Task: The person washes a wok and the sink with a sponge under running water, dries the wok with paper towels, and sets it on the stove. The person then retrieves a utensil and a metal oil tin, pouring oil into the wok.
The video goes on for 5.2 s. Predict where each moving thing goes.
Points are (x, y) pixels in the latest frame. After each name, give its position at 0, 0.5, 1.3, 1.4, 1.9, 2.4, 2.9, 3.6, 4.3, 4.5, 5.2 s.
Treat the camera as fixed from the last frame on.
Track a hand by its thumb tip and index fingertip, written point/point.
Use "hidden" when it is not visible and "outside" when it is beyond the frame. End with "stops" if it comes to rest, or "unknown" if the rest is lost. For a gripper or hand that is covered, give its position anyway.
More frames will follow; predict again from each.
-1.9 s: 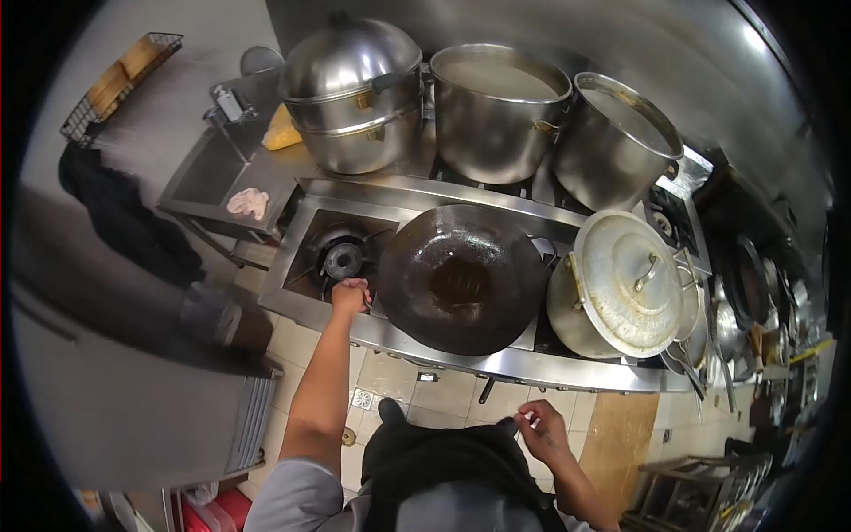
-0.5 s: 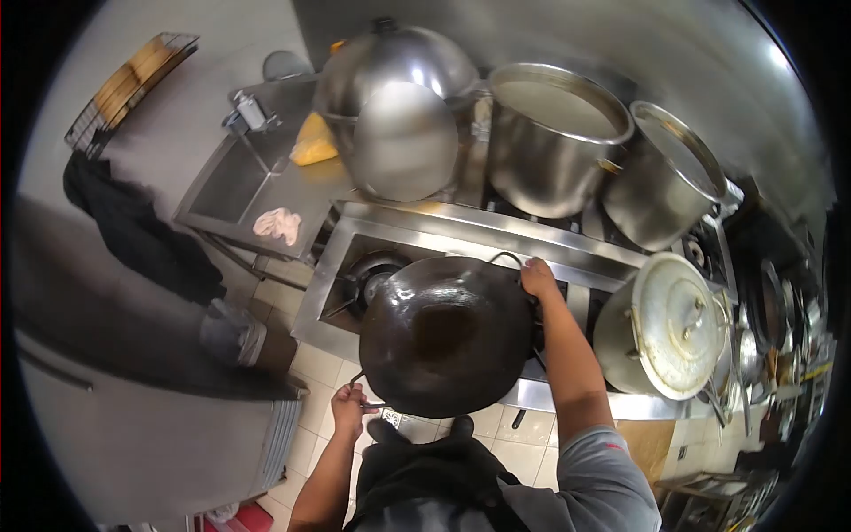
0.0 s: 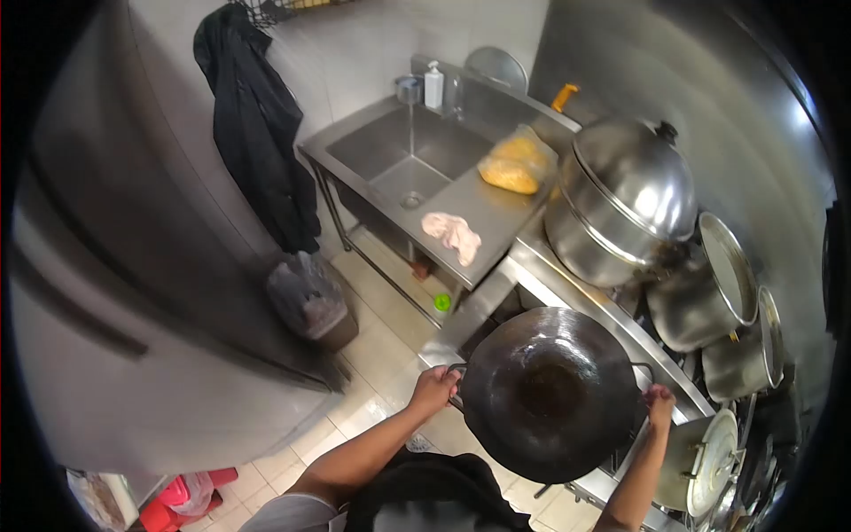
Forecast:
black two-handled wok: (549, 394) (474, 240) (410, 59) (408, 77) (410, 129) (420, 175) (422, 141) (422, 141) (423, 184) (423, 158) (405, 146)
green and blue scouring sponge: hidden (407, 82) (407, 82) (407, 82) (407, 82) (407, 82) (414, 81) (409, 75) (414, 173) (417, 149) (392, 186)
left hand: (457, 370)/(458, 378) (379, 189)/(385, 194) (383, 65)/(384, 68) (404, 85)/(403, 88) (390, 131)/(389, 133) (386, 172)/(377, 173) (414, 82)/(414, 81) (402, 76)/(404, 73) (375, 177)/(376, 180) (386, 150)/(385, 153) (376, 141)/(374, 145)
right hand: (655, 381)/(651, 386) (598, 278)/(595, 281) (457, 147)/(461, 151) (451, 137)/(457, 141) (459, 118)/(454, 118) (451, 116)/(446, 118) (440, 160)/(439, 163) (426, 130)/(428, 136) (423, 169)/(418, 172) (428, 146)/(420, 146) (388, 183)/(396, 183)

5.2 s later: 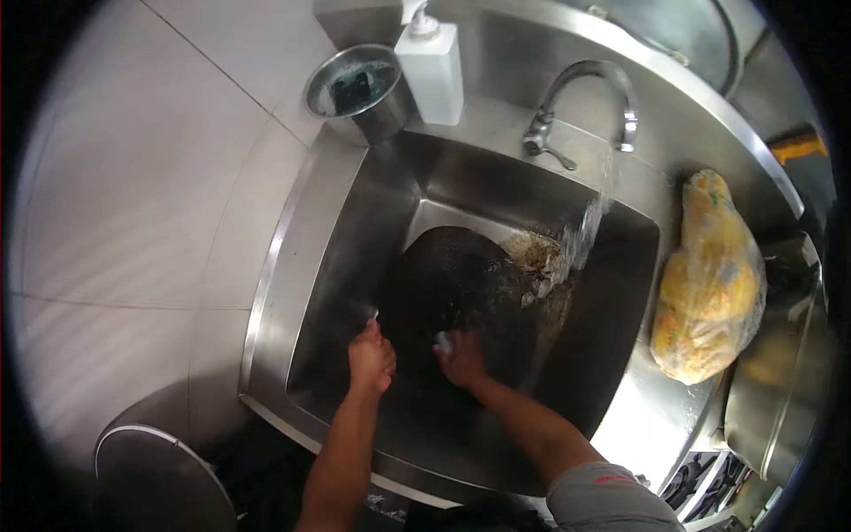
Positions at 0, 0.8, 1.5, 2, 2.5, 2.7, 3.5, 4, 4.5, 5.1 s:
green and blue scouring sponge: (445, 344) (463, 263) (434, 317) (415, 344) (478, 333) (417, 361) (434, 302) (310, 88) (303, 82) (451, 238)
left hand: (373, 317)/(376, 341) (385, 324)/(389, 347) (384, 325)/(395, 351) (384, 323)/(393, 348) (384, 325)/(392, 349) (383, 322)/(390, 348) (374, 323)/(379, 343) (380, 320)/(386, 339) (381, 317)/(386, 342) (384, 320)/(394, 343)
right hand: (436, 346)/(448, 330) (445, 271)/(453, 262) (441, 303)/(448, 296) (428, 325)/(428, 321) (453, 347)/(455, 336) (422, 363)/(425, 346) (434, 303)/(445, 281) (323, 88)/(320, 63) (319, 82)/(326, 67) (427, 249)/(430, 252)

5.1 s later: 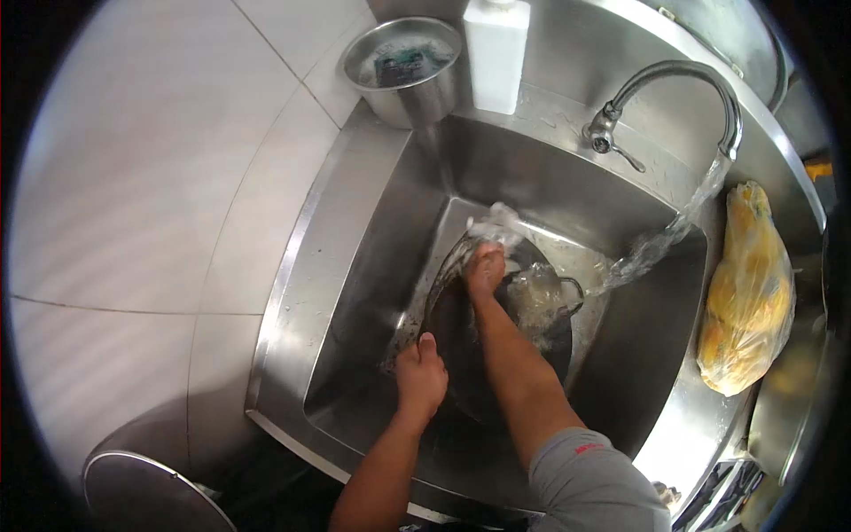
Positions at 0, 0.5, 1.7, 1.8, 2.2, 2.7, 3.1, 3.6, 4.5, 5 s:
black two-handled wok: (497, 326) (487, 319) (485, 325) (489, 325) (485, 324) (490, 320) (491, 322) (488, 321) (479, 317) (477, 320)
green and blue scouring sponge: (491, 239) (527, 276) (531, 336) (507, 339) (485, 342) (437, 329) (509, 308) (481, 338) (428, 268) (449, 337)
left hand: (424, 332)/(435, 358) (419, 331)/(430, 360) (412, 333)/(416, 361) (417, 331)/(420, 358) (411, 329)/(415, 355) (413, 333)/(419, 358) (424, 339)/(424, 369) (414, 338)/(416, 366) (402, 330)/(407, 354) (407, 333)/(410, 357)
right hand: (465, 252)/(467, 255) (516, 261)/(524, 262) (514, 346)/(517, 346) (497, 340)/(503, 338) (476, 343)/(485, 332) (434, 322)/(442, 312) (493, 316)/(504, 297) (475, 333)/(483, 330) (435, 285)/(431, 261) (458, 323)/(459, 308)

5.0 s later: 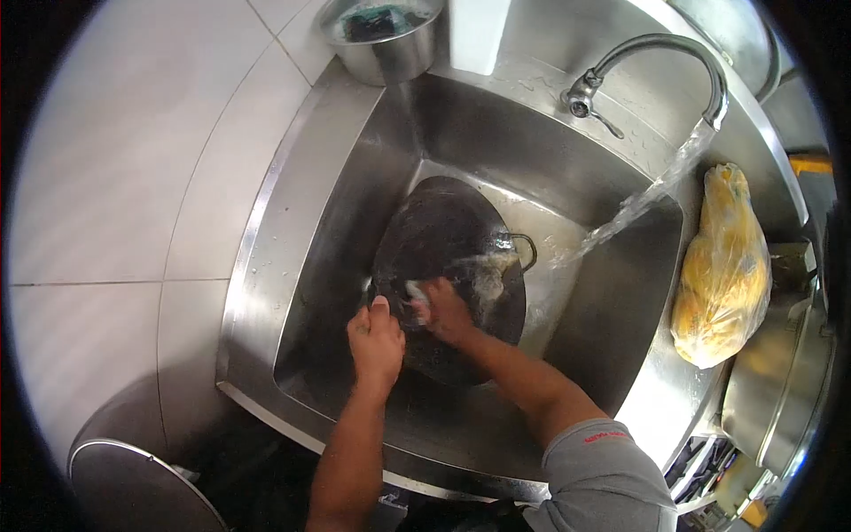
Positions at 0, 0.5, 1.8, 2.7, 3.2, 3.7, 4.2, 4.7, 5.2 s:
black two-handled wok: (448, 279) (449, 276) (463, 299) (545, 332) (526, 322) (529, 348) (586, 390) (571, 318) (524, 247)
green and blue scouring sponge: (419, 299) (434, 313) (405, 190) (391, 3) stops
left hand: (376, 293)/(380, 318) (375, 292)/(380, 317) (378, 290)/(382, 313) (529, 314)/(504, 344) outside (305, 297)/(307, 325) (414, 300)/(423, 310) (385, 262)/(392, 263) (246, 233)/(257, 243)
right hand: (427, 285)/(429, 269) (444, 308)/(443, 295) (436, 181)/(417, 156) (595, 230)/(582, 224) (606, 239)/(599, 239) (704, 275)/(696, 272) (788, 395)/(776, 358) (736, 354)/(733, 329) (664, 283)/(666, 259)

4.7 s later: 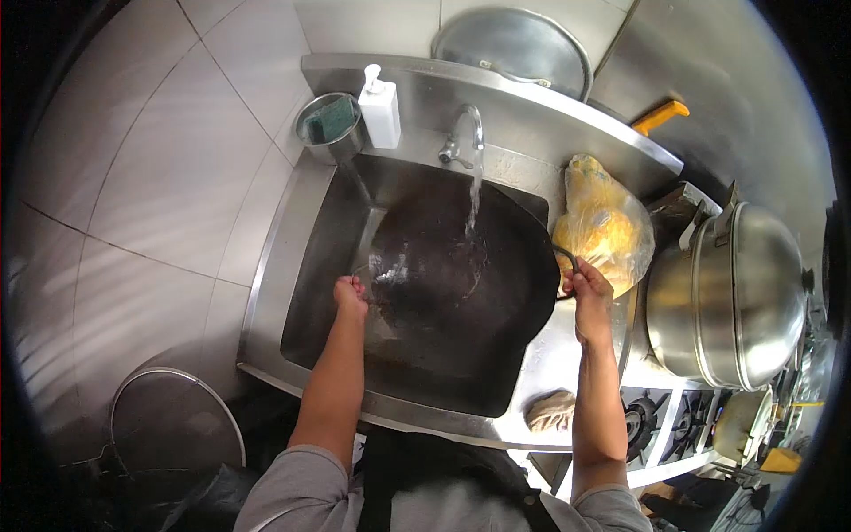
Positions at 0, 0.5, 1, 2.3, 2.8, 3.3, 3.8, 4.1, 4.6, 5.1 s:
black two-handled wok: (455, 279) (404, 237) (398, 287) (465, 276) (460, 268) (416, 277) (374, 285) (356, 282) (384, 288) (410, 297)
chrome faucet lever: (463, 162) (463, 162) (463, 162) (463, 162) (463, 162) (463, 162) (458, 161) (438, 169) stops
left hand: (347, 273)/(352, 273) (274, 243)/(279, 248) (355, 234)/(360, 237) (471, 223)/(459, 226) (473, 217)/(457, 219) (412, 209)/(399, 230) (324, 241)/(331, 258) (310, 244)/(321, 260) (321, 282)/(332, 298) (381, 415)/(360, 398)
right hand: (575, 271)/(571, 257) (527, 250)/(526, 234) (477, 264)/(475, 264) (479, 171)/(465, 167) (489, 167)/(478, 168) (455, 187)/(461, 189) (428, 177)/(458, 153) (410, 165)/(428, 168) (441, 304)/(441, 303) (443, 322)/(446, 318)

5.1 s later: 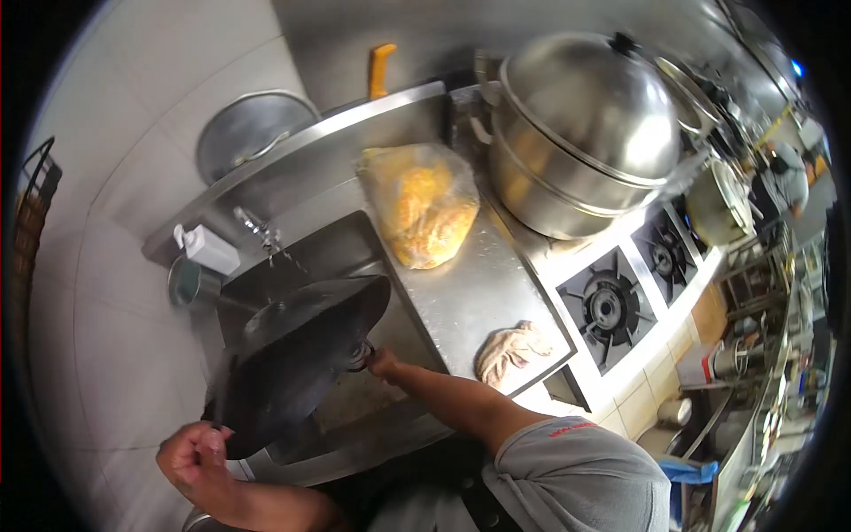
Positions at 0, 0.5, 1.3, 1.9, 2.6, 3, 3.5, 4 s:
black two-handled wok: (299, 362) (348, 314) (626, 323) (629, 307) (636, 287) stops
green and blue scouring sponge: (183, 279) (183, 279) (183, 279) (183, 279) (187, 270) (191, 272) (192, 271) (241, 323)
left hand: (205, 429)/(205, 429) (133, 369)/(154, 377) (582, 295)/(581, 304) (589, 315)/(582, 320) (198, 269)/(194, 276) (207, 275)/(197, 279) (196, 275)/(180, 272) (246, 329)/(237, 329)
right hand: (362, 359)/(366, 353) (519, 294)/(513, 309) (693, 309)/(692, 320) (697, 277)/(699, 277) (531, 313)/(531, 312) (491, 309)/(495, 305) (461, 303)/(463, 299) (400, 288)/(397, 285)

